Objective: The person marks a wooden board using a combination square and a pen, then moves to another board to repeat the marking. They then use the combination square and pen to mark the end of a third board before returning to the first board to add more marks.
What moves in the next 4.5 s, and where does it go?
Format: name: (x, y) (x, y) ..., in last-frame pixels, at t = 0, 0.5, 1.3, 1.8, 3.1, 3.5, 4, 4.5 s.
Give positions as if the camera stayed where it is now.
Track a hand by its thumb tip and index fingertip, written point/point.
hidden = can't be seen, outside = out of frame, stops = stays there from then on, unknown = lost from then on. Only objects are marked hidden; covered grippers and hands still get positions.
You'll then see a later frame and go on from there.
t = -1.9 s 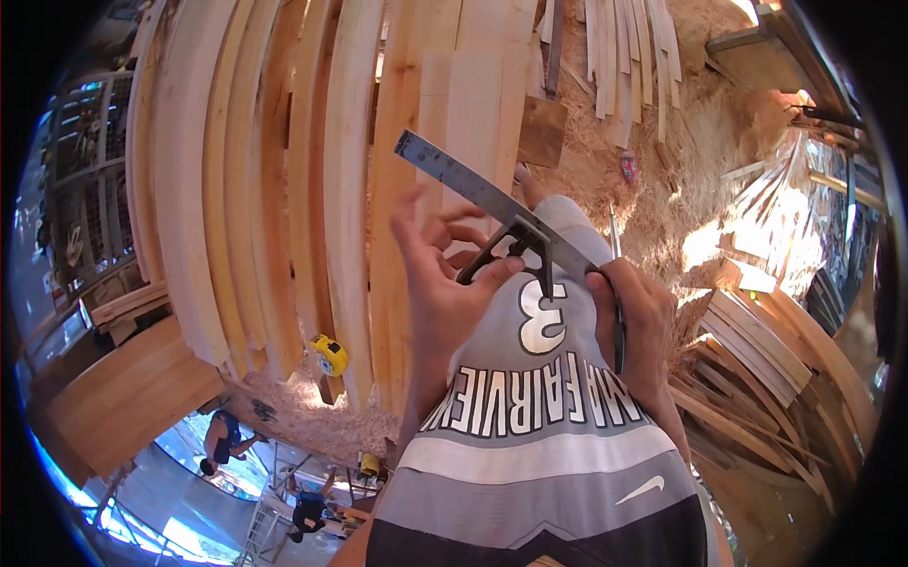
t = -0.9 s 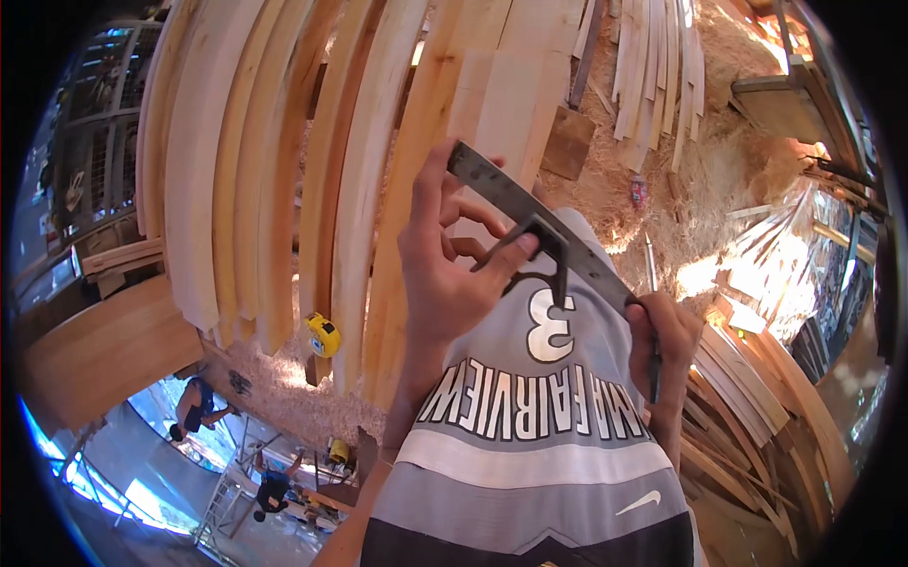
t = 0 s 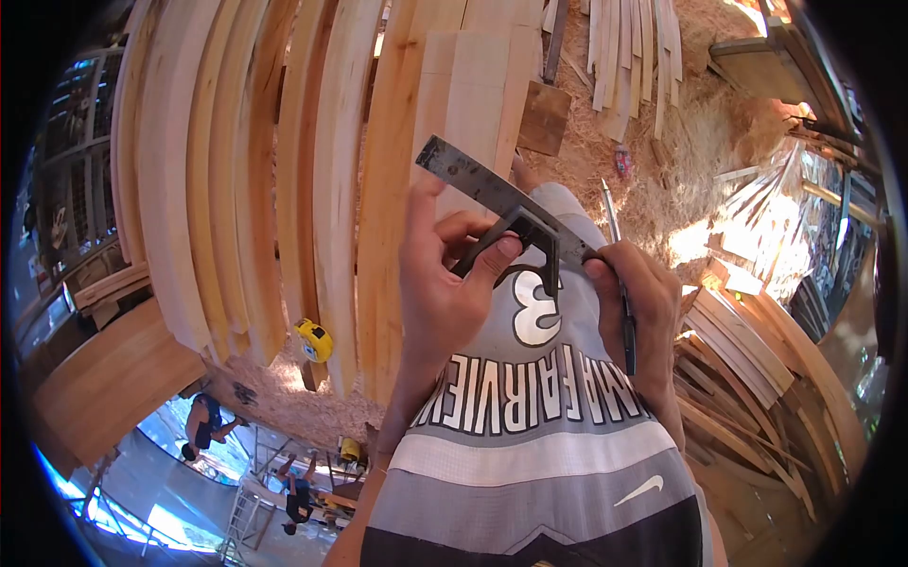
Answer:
metal combination square with black head: (528, 217) (522, 214) (517, 212) (521, 204) (523, 205) (412, 145) (411, 127) (416, 139)
black and silver pen: (621, 276) (622, 271) (628, 285) (636, 277) (653, 239) (528, 143) (476, 124) (487, 131)
left hand: (519, 241)/(436, 168) (511, 217)/(428, 133) (490, 215)/(424, 142) (504, 225)/(429, 141) (432, 242)/(495, 183) (418, 175)/(383, 145) (415, 162)/(401, 147) (418, 162)/(401, 129)
right hand: (590, 260)/(605, 269) (591, 261)/(607, 274) (591, 269)/(607, 285) (601, 262)/(614, 275) (615, 236)/(630, 236) (500, 145)/(495, 137) (453, 132)/(445, 124) (466, 141)/(453, 131)

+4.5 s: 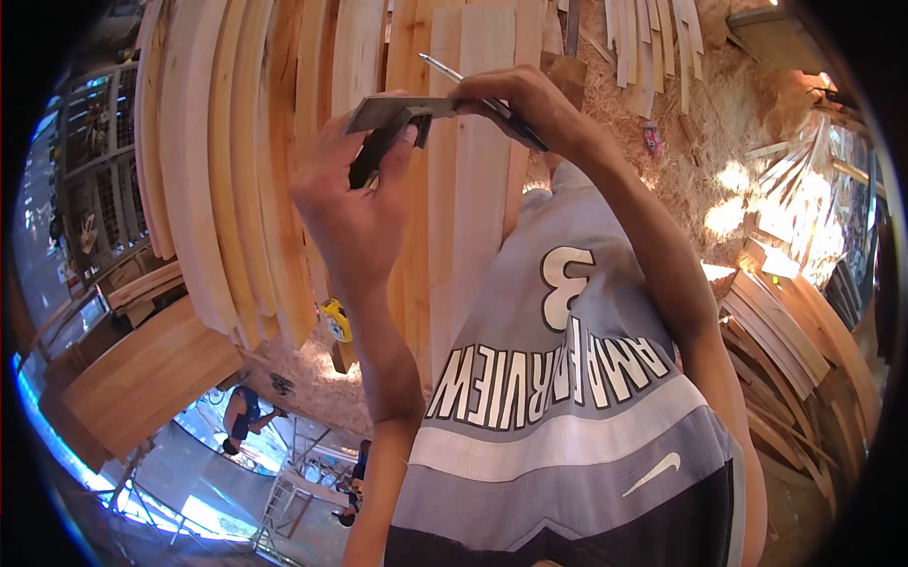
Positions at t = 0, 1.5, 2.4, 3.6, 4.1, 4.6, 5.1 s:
metal combination square with black head: (409, 112) (382, 125) (406, 153) (411, 155) (419, 156) (406, 147) (411, 152)
black and silver pen: (485, 99) (560, 125) (560, 156) (569, 158) (586, 157) (566, 152) (555, 155)
left hand: (406, 131)/(387, 101) (344, 150)/(224, 106) (304, 161)/(376, 132) (427, 175)/(257, 111) (398, 162)/(273, 116) (313, 167)/(301, 112) (333, 167)/(343, 129)
right hand: (465, 111)/(451, 103) (523, 136)/(514, 119) (460, 220)/(505, 142) (479, 226)/(505, 131) (493, 231)/(511, 127) (471, 214)/(500, 127) (475, 197)/(499, 137)

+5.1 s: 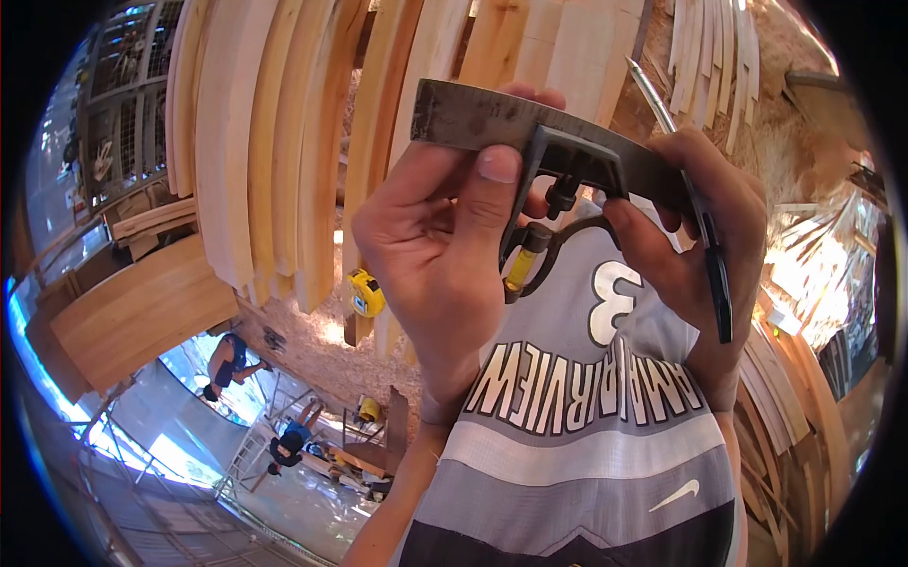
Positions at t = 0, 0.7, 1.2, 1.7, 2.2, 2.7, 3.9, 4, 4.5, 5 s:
metal combination square with black head: (572, 146) (568, 144) (565, 146) (522, 130) (532, 128) (536, 135) (556, 142) (554, 141) (544, 140) (545, 138)
black and silver pen: (694, 196) (697, 196) (696, 194) (588, 131) (567, 127) (630, 156) (673, 180) stops
left hand: (508, 136)/(505, 94) (548, 166)/(407, 50) (554, 163)/(410, 54) (508, 141)/(408, 56) (516, 147)/(494, 73) (522, 151)/(393, 52) (549, 161)/(389, 53) (547, 160)/(387, 52) (554, 194)/(421, 98) (545, 190)/(491, 150)
right hand: (606, 209)/(646, 159) (594, 214)/(642, 171) (584, 229)/(639, 163) (526, 168)/(550, 133) (523, 164)/(536, 138) (552, 187)/(583, 149) (588, 196)/(629, 168) (586, 194)/(631, 169) (584, 180)/(627, 161) (586, 182)/(631, 165)

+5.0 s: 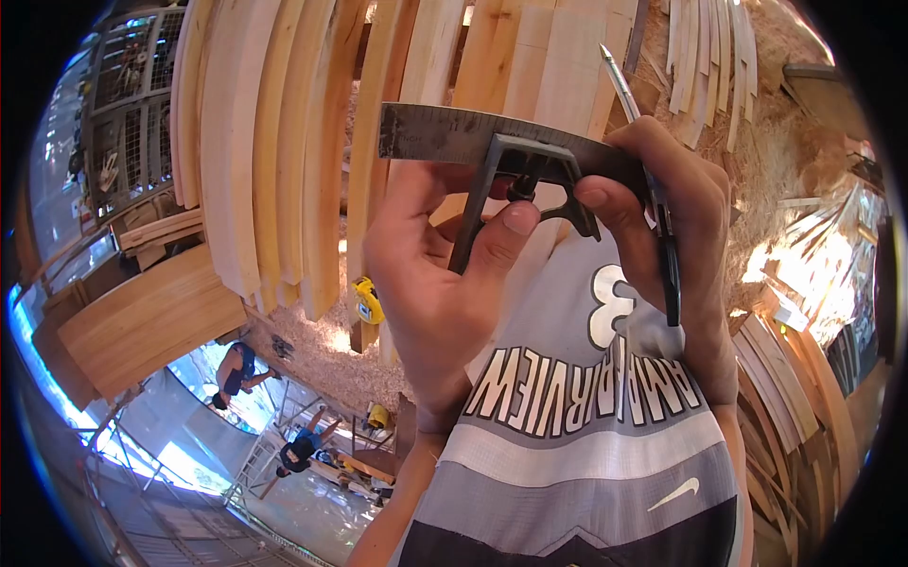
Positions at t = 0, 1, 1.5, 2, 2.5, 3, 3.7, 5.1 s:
metal combination square with black head: (528, 147) (514, 154) (522, 157) (525, 159) (535, 146) (529, 147) (536, 157) (529, 125)
black and silver pen: (653, 181) (646, 185) (650, 187) (647, 185) (649, 181) (641, 180) (639, 183) (617, 142)
left hand: (529, 198)/(477, 161) (523, 200)/(501, 183) (523, 197)/(506, 176) (532, 188)/(519, 181) (542, 202)/(524, 186) (533, 196)/(520, 185) (536, 195)/(529, 180) (546, 179)/(485, 133)
right hand: (568, 188)/(615, 169) (561, 188)/(607, 168) (567, 192)/(614, 171) (570, 189)/(610, 167) (566, 179)/(611, 169) (557, 183)/(604, 169) (556, 183)/(607, 176) (581, 133)/(594, 135)

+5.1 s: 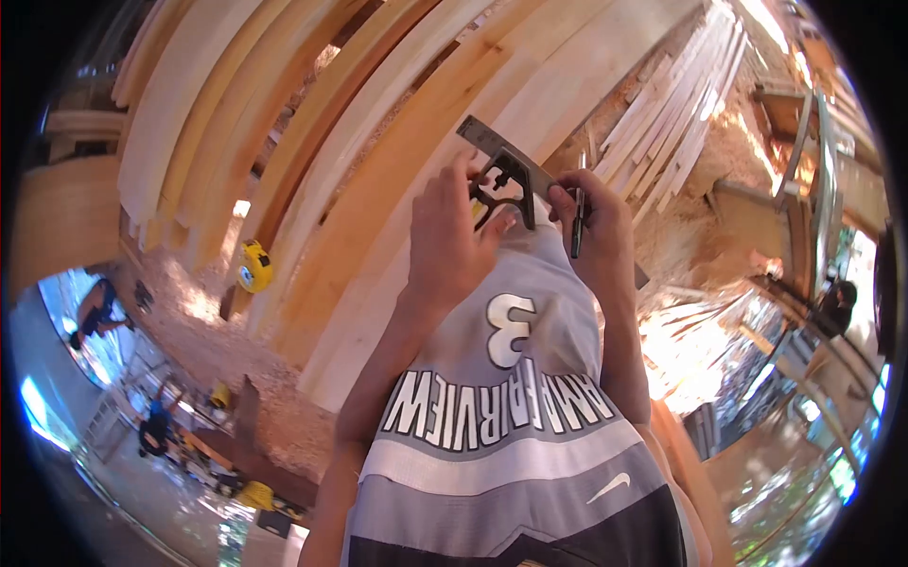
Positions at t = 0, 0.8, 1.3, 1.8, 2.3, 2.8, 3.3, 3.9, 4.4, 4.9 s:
metal combination square with black head: (516, 164) (539, 147) (445, 109) (436, 104) (482, 87) (522, 93) (555, 113) (544, 110) (562, 122) (558, 127)
black and silver pen: (580, 207) (675, 79) (553, 78) (567, 95) (600, 140) (614, 143) (628, 166) (627, 163) (637, 184) (636, 187)
pale wooden board: (522, 120) (522, 120) (522, 120) (522, 120) (522, 120) (589, 152) (599, 174) (600, 170) (602, 180) (613, 183)
left hand: (509, 213)/(479, 154) (506, 162)/(489, 132) (474, 112)/(468, 105) (477, 126)/(466, 125) (509, 118)/(472, 105) (541, 128)/(507, 104) (571, 155)/(562, 129) (561, 148)/(546, 122) (580, 162)/(564, 136) (570, 167)/(555, 138)
right hand: (556, 189)/(562, 194) (647, 72)/(624, 72) (541, 89)/(524, 64) (555, 115)/(546, 85) (577, 135)/(589, 117) (595, 134)/(608, 121) (604, 157)/(615, 148) (613, 150)/(612, 144) (622, 167)/(621, 162) (624, 170)/(622, 164)

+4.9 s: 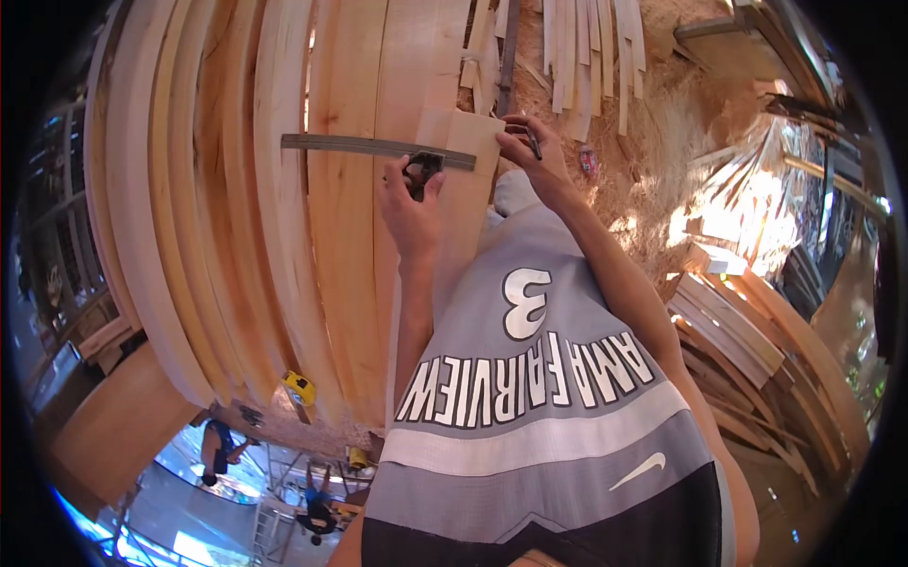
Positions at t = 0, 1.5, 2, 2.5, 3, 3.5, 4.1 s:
metal combination square with black head: (403, 153) (407, 115) (405, 115) (407, 116) (407, 117) (402, 128) (401, 133)
black and silver pen: (531, 139) (516, 150) (509, 154) (504, 159) (500, 169) (495, 181) (492, 190)
pale wooden board: (461, 191) (474, 208) stops
left hand: (443, 178)/(409, 165) (446, 134)/(412, 120) (447, 139)/(413, 122) (446, 138)/(414, 120) (446, 140)/(412, 122) (441, 151)/(409, 132) (439, 158)/(406, 138)
right hand: (500, 135)/(502, 124) (507, 146)/(511, 135) (500, 151)/(506, 139) (498, 159)/(502, 145) (496, 167)/(500, 155) (490, 179)/(494, 167) (490, 190)/(493, 179)

